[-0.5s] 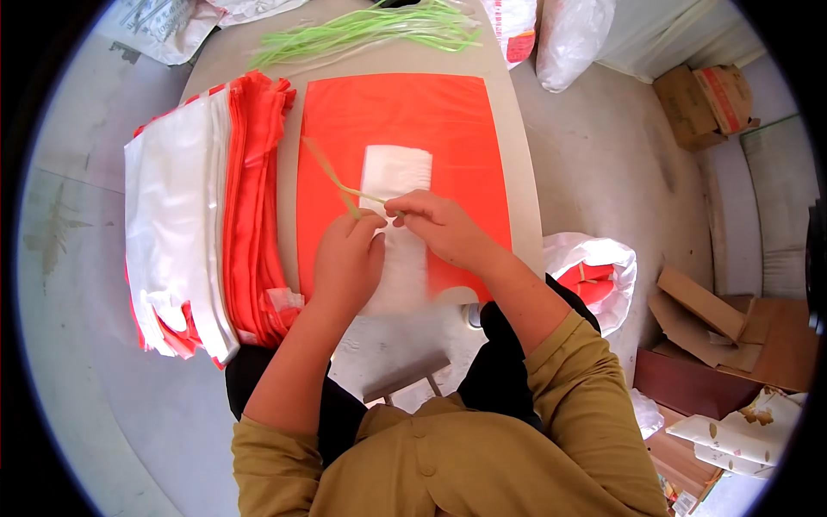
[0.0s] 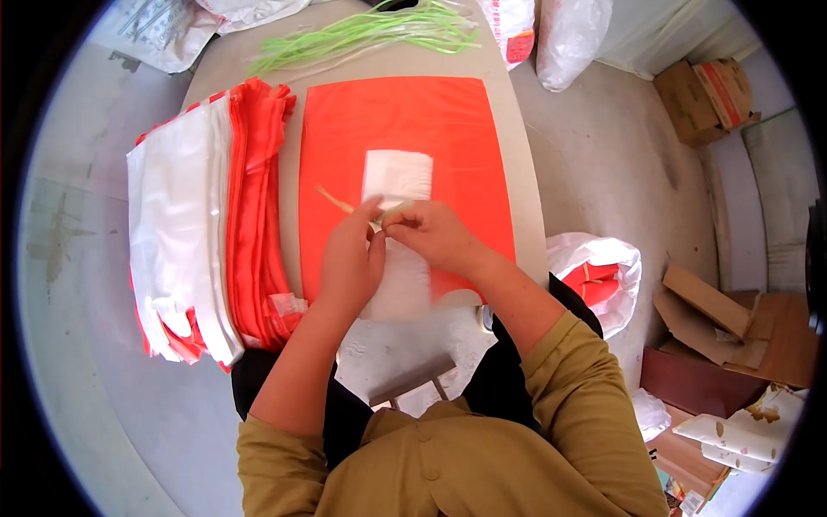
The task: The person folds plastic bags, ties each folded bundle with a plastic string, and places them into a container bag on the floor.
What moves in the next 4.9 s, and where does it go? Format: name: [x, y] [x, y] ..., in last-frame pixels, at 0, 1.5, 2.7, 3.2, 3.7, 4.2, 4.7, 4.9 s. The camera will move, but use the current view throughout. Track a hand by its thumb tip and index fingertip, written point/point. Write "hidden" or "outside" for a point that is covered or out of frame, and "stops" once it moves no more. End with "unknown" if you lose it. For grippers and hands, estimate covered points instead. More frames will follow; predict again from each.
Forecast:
left hand: [381, 235]/[381, 212] [356, 228]/[344, 236] [383, 240]/[382, 209] [382, 230]/[377, 231] [378, 232]/[374, 232] [369, 227]/[365, 230] [371, 244]/[346, 207] [373, 237]/[335, 201]
right hand: [391, 230]/[386, 230] [412, 222]/[411, 224] [389, 232]/[386, 223] [392, 229]/[386, 219] [392, 231]/[386, 215] [407, 236]/[398, 220] [413, 235]/[413, 201] [407, 236]/[404, 195]

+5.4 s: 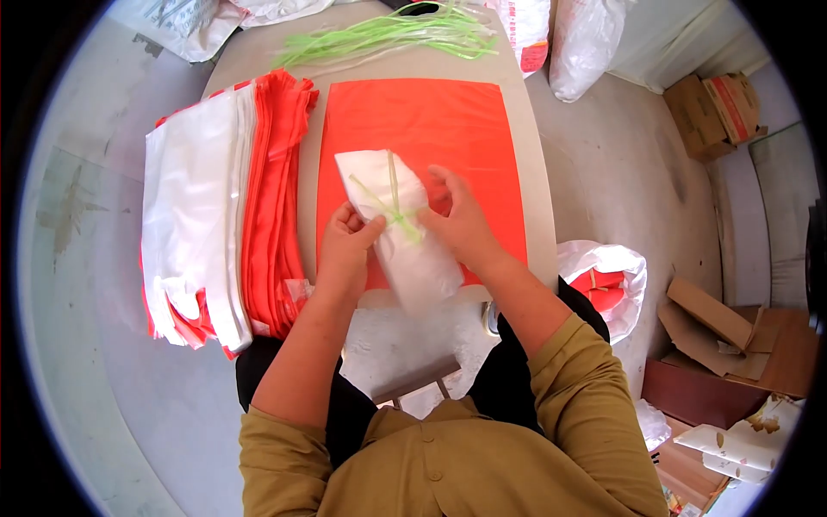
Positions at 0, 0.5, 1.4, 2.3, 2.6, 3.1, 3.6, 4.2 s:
folded white plastic bag bundle: [401, 229] [425, 211] [495, 179] [581, 299] [581, 302] [585, 296] [582, 282] hidden
green plastic string: [399, 220] [423, 209] [492, 169] [574, 292] [581, 305] [588, 292] hidden hidden
left hand: [381, 215]/[366, 190] [360, 204]/[362, 188] [425, 236]/[412, 190] [404, 261]/[411, 232] [403, 260]/[410, 232] [404, 261]/[410, 232] [404, 262]/[410, 233] [422, 266]/[425, 235]
right hand: [422, 209]/[433, 165] [439, 204]/[437, 175] [493, 200]/[514, 135] [576, 310]/[593, 318] [571, 312]/[589, 318] [576, 311]/[592, 305] [574, 289]/[590, 284] [611, 271]/[623, 264]

